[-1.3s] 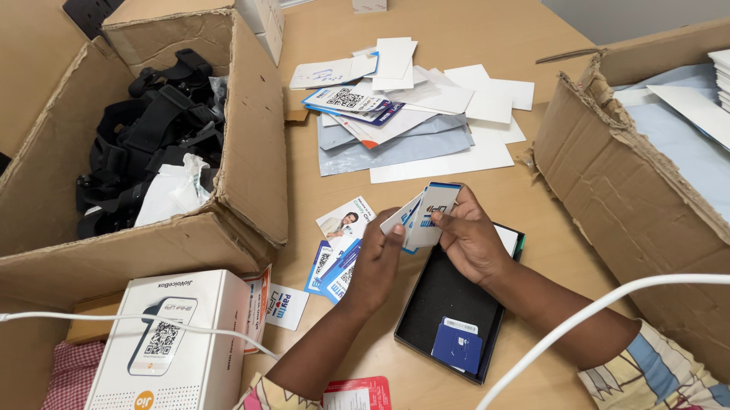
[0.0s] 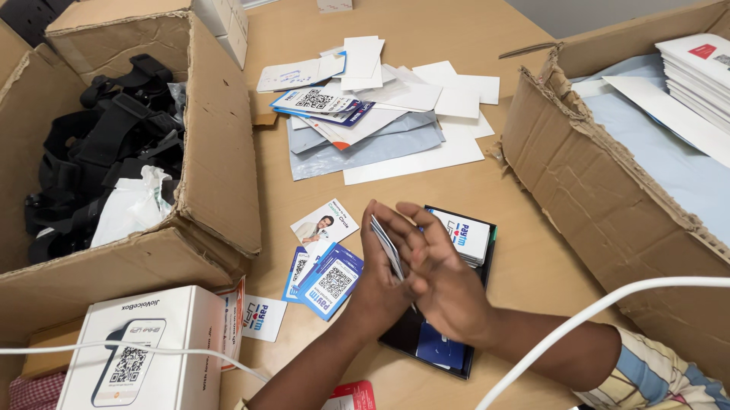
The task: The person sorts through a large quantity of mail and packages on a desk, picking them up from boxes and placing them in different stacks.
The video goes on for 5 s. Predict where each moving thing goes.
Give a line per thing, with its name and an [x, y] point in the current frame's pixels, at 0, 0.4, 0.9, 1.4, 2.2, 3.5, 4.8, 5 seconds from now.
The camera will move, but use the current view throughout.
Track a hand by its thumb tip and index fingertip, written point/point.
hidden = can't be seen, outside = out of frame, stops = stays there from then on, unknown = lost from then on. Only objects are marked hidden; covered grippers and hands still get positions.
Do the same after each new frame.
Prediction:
stack of white Paytm UPI cards: [387, 245] [391, 268] [400, 281] [435, 268] [425, 265] [415, 239] [422, 259] [423, 257]
left hand: [422, 276]/[373, 203] [389, 250]/[413, 221] [414, 279]/[395, 212] [409, 254]/[403, 231] [392, 286]/[400, 234] [399, 237]/[393, 249] [396, 277]/[395, 248] [404, 278]/[396, 250]
right hand: [407, 257]/[399, 205] [395, 324]/[379, 212] [427, 269]/[403, 255] [473, 279]/[457, 271] [469, 281]/[442, 273] [441, 281]/[443, 211] [433, 285]/[429, 248] [432, 283]/[431, 247]

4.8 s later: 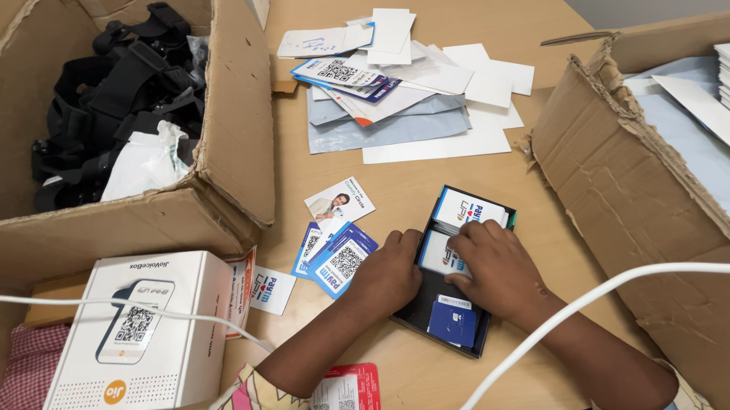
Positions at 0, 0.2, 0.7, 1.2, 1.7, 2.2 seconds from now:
blue Paytm QR code cards: [343, 261] [343, 261] [354, 250] [360, 244] [364, 235] [440, 267]
left hand: [414, 268]/[415, 238] [422, 270]/[415, 241] [371, 288]/[342, 234] [368, 270]/[342, 235] [368, 264]/[343, 219] [441, 256]/[444, 234]
right hand: [451, 280]/[450, 242] [450, 278]/[452, 241] [448, 274]/[452, 247] [450, 273]/[452, 250] [453, 271]/[453, 254] [440, 312]/[473, 210]

